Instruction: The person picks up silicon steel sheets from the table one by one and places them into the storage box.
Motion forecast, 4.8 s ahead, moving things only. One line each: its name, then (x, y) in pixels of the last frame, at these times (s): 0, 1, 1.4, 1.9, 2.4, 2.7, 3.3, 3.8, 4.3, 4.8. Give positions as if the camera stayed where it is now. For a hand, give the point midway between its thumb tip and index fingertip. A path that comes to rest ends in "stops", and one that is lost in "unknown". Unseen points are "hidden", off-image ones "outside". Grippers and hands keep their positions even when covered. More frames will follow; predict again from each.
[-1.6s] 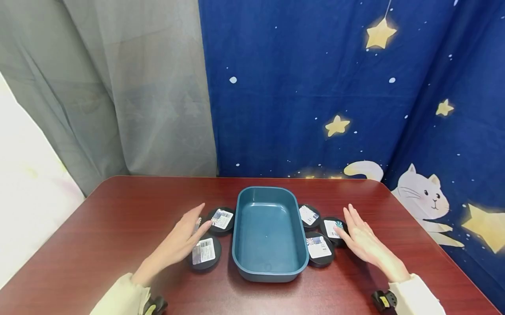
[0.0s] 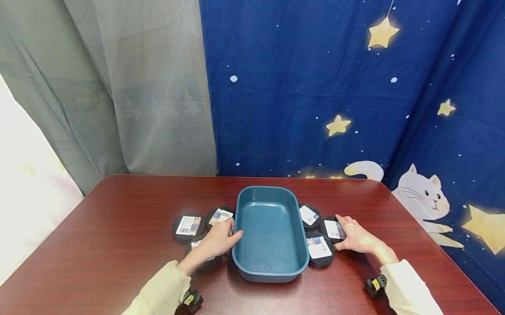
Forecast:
black round disc with white label: (335, 230) (340, 224) (334, 217) (314, 210) (298, 204) (292, 202) (280, 197) (273, 201) (268, 206) (267, 209)
right hand: (331, 233) (338, 227) (332, 218) (311, 211) (296, 205) (289, 203) (277, 198) (270, 203) (265, 207) (264, 210)

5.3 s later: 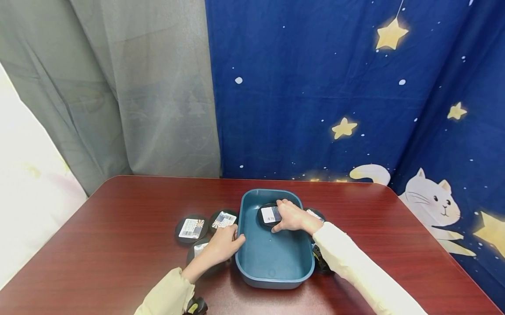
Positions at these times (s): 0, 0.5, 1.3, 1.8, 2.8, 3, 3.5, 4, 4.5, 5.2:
black round disc with white label: (323, 255) (323, 255) (323, 255) (323, 255) (323, 255) (323, 255) (323, 255) (326, 256) (325, 256) (333, 251)
right hand: (269, 219) (271, 218) (274, 206) (295, 203) (328, 244) (328, 250) (324, 257) (319, 257) (320, 256) (327, 254)

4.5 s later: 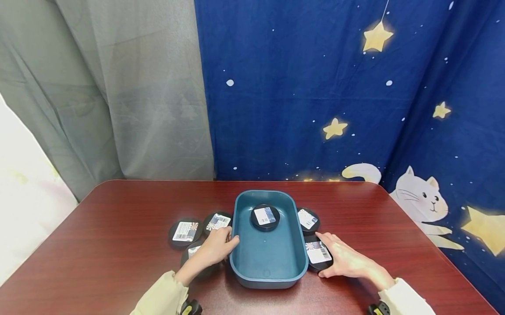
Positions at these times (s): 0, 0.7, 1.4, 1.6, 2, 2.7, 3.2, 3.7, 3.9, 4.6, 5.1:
black round disc with white label: (318, 253) (325, 248) (330, 235) (328, 232) (321, 225) (302, 216) (292, 209) (283, 203) (280, 202) (272, 203) (266, 206)
right hand: (314, 255) (321, 252) (324, 238) (322, 233) (316, 226) (297, 218) (287, 210) (279, 203) (277, 202) (269, 206) (263, 208)

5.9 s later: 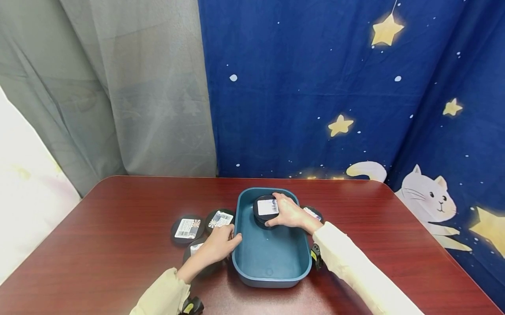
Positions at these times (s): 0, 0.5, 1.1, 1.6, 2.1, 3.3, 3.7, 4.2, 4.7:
right hand: (265, 209) (266, 210) (265, 209) (275, 197) (291, 189) (323, 204) (321, 215) (313, 221) (306, 221)

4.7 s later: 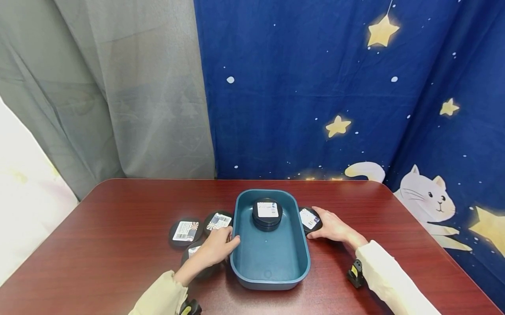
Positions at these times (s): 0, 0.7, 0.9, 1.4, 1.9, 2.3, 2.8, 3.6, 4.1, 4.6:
black round disc with white label: (309, 220) (309, 220) (310, 220) (314, 216) (318, 211) (318, 207) (314, 201) (291, 195) (278, 196) (272, 200)
right hand: (305, 222) (306, 222) (306, 224) (312, 219) (317, 213) (317, 208) (312, 203) (288, 197) (276, 197) (270, 202)

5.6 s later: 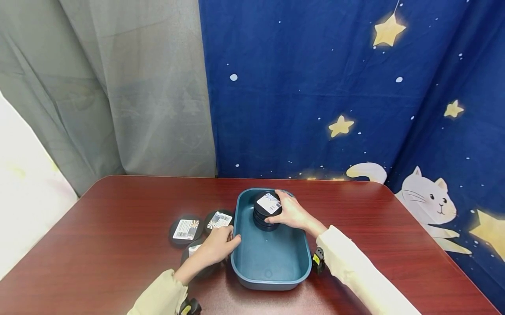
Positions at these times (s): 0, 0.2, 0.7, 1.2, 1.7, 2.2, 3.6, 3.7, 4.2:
right hand: (266, 205) (266, 206) (265, 207) (266, 206) (288, 203) (295, 235) (296, 245) stops

